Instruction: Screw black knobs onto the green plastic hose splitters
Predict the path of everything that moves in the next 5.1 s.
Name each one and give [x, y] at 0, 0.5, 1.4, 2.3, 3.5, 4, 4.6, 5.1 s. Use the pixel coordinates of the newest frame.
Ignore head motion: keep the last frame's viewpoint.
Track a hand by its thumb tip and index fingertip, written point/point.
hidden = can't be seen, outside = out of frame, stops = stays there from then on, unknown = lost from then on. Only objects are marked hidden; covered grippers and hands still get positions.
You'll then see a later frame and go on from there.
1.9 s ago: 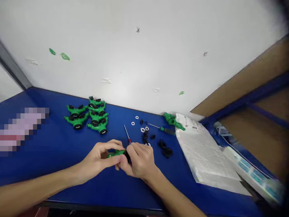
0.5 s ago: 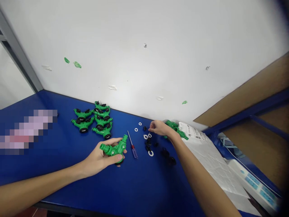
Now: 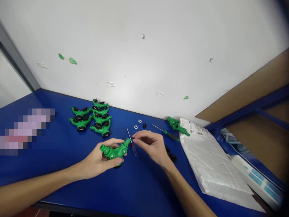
green Y-shaped hose splitter: [116, 153] [116, 158] [117, 159] [117, 162] [115, 163] [114, 162] [114, 160] [115, 159]
black rubber O-ring: [133, 139] [132, 145] [135, 148] [132, 152] [132, 155] [131, 152] [133, 151] [136, 149]
left hand: [123, 159]/[126, 144] [123, 167]/[129, 150] [120, 166]/[130, 151] [120, 169]/[129, 155] [116, 167]/[128, 154] [116, 165]/[128, 154] [116, 162]/[128, 153] [118, 161]/[126, 148]
right hand: [134, 139]/[135, 139] [130, 151]/[133, 148] [132, 151]/[134, 143] [135, 154]/[135, 149] [135, 159]/[136, 158] [134, 156]/[136, 154] [131, 155]/[127, 150] [132, 152]/[131, 154]

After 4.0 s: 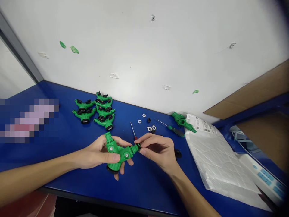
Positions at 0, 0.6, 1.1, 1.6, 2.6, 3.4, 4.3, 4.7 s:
green Y-shaped hose splitter: [118, 155] [118, 153] [119, 152] [122, 146] [121, 148] [125, 170] [123, 173] [125, 167]
black rubber O-ring: hidden hidden hidden hidden [168, 138] [137, 156] [138, 158] [133, 150]
left hand: [120, 159]/[132, 148] [120, 155]/[132, 147] [122, 154]/[131, 142] [126, 145]/[126, 141] [127, 148]/[126, 144] [130, 174]/[135, 171] [129, 175]/[133, 175] [130, 167]/[133, 158]
right hand: [139, 150]/[141, 148] [136, 149]/[131, 144] [137, 146]/[135, 148] [163, 131]/[160, 129] [171, 140]/[166, 139] [134, 152]/[132, 156] [137, 165]/[131, 156] [137, 150]/[135, 153]

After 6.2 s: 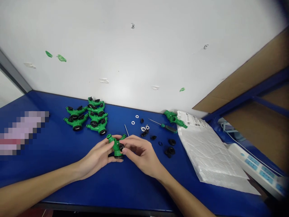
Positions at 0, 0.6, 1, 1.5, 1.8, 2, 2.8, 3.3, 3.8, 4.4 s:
black plastic knob: [121, 146] [123, 147] [128, 146] [125, 146] [123, 147] [123, 147] [124, 150] stops
left hand: [115, 139]/[122, 137] [119, 148]/[125, 139] [119, 148]/[124, 145] [118, 148]/[123, 141] [119, 150]/[123, 141] [119, 151]/[123, 143] [120, 152]/[124, 143] [121, 152]/[125, 148] [120, 153]/[124, 144] [120, 154]/[124, 145]
right hand: [123, 149]/[119, 143] [126, 150]/[118, 142] [127, 149]/[125, 144] [126, 150]/[123, 145] [125, 150]/[123, 147] [124, 151]/[123, 148] [127, 152]/[121, 150] [124, 153]/[120, 148] [127, 154]/[120, 148] [123, 153]/[121, 155]

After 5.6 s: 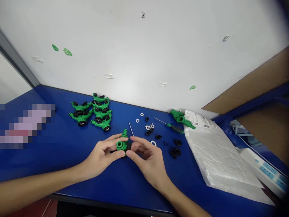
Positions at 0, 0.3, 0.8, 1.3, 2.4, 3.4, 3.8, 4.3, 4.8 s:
green Y-shaped hose splitter: [122, 145] [122, 145] [122, 145] [121, 143] [122, 151] [123, 153] [122, 154] [122, 162] [121, 154]
black plastic knob: [129, 145] [128, 147] [129, 148] [131, 148] [127, 152] [128, 156] [127, 154] [128, 154] [126, 151]
left hand: [126, 151]/[130, 143] [125, 155]/[127, 141] [124, 155]/[127, 140] [123, 153]/[126, 140] [126, 154]/[132, 148] [128, 162]/[132, 157] [126, 155]/[130, 151] [127, 155]/[131, 161] [125, 149]/[132, 151]
right hand: [127, 151]/[128, 139] [126, 154]/[126, 154] [128, 154]/[130, 147] [129, 153]/[131, 147] [127, 155]/[125, 154] [131, 158]/[128, 163] [132, 155]/[129, 162] [139, 157]/[125, 163] [130, 159]/[123, 150]

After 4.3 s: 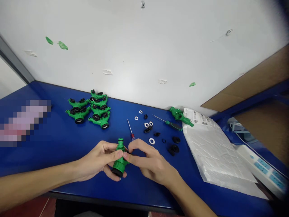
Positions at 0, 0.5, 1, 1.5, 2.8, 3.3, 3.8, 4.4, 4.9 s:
green Y-shaped hose splitter: [120, 159] [120, 151] [120, 149] [120, 148] [117, 141] [116, 138] [116, 138] [119, 143] [119, 142]
black plastic knob: [126, 151] [124, 149] [125, 149] [124, 150] [118, 136] [116, 133] [117, 133] [120, 139] [120, 139]
small metal screw: hidden hidden hidden hidden hidden hidden [144, 121] [125, 142] [125, 140]
left hand: [126, 152]/[130, 158] [124, 146]/[130, 149] [123, 152]/[128, 144] [124, 155]/[126, 151] [118, 132]/[121, 135] [115, 129]/[120, 132] [115, 128]/[120, 133] [120, 135]/[123, 137] [119, 136]/[123, 134]
right hand: [138, 154]/[123, 161] [128, 157]/[122, 147] [126, 154]/[123, 146] [124, 153]/[122, 149] [157, 129]/[155, 129] [144, 124]/[143, 123] [146, 122]/[142, 123] [125, 143]/[123, 143] [127, 141]/[125, 140]

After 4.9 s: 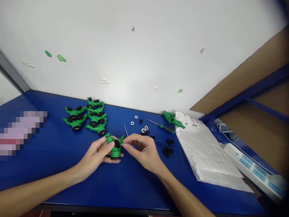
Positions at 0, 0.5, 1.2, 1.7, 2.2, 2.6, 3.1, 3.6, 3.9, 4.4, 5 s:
green Y-shaped hose splitter: [116, 147] [115, 148] [115, 148] [114, 150] [113, 151] [113, 150] [113, 151] [113, 151] [113, 151] [110, 144] [109, 139]
black plastic knob: [117, 144] [118, 145] [118, 145] [118, 146] [118, 147] [117, 147] [118, 147] [118, 148] [117, 148] [114, 141] [113, 136]
screwdriver with red and clear handle: [126, 133] [126, 133] [126, 133] [126, 133] [126, 133] [126, 133] [126, 133] [126, 133] [126, 133] [129, 137] [144, 134]
left hand: [116, 141]/[120, 139] [117, 145]/[121, 140] [116, 144]/[120, 140] [118, 146]/[119, 141] [118, 147]/[120, 143] [119, 149]/[119, 146] [119, 149]/[119, 144] [119, 150]/[118, 146] [120, 151]/[119, 147] [117, 142]/[115, 139] [115, 138]/[112, 136]
right hand: [123, 145]/[122, 145] [124, 145]/[121, 149] [120, 148]/[119, 150] [119, 147]/[120, 148] [124, 148]/[120, 149] [124, 148]/[120, 150] [125, 150]/[119, 150] [123, 149]/[119, 150] [121, 149]/[118, 149] [133, 141]/[136, 146] [153, 133]/[152, 131]

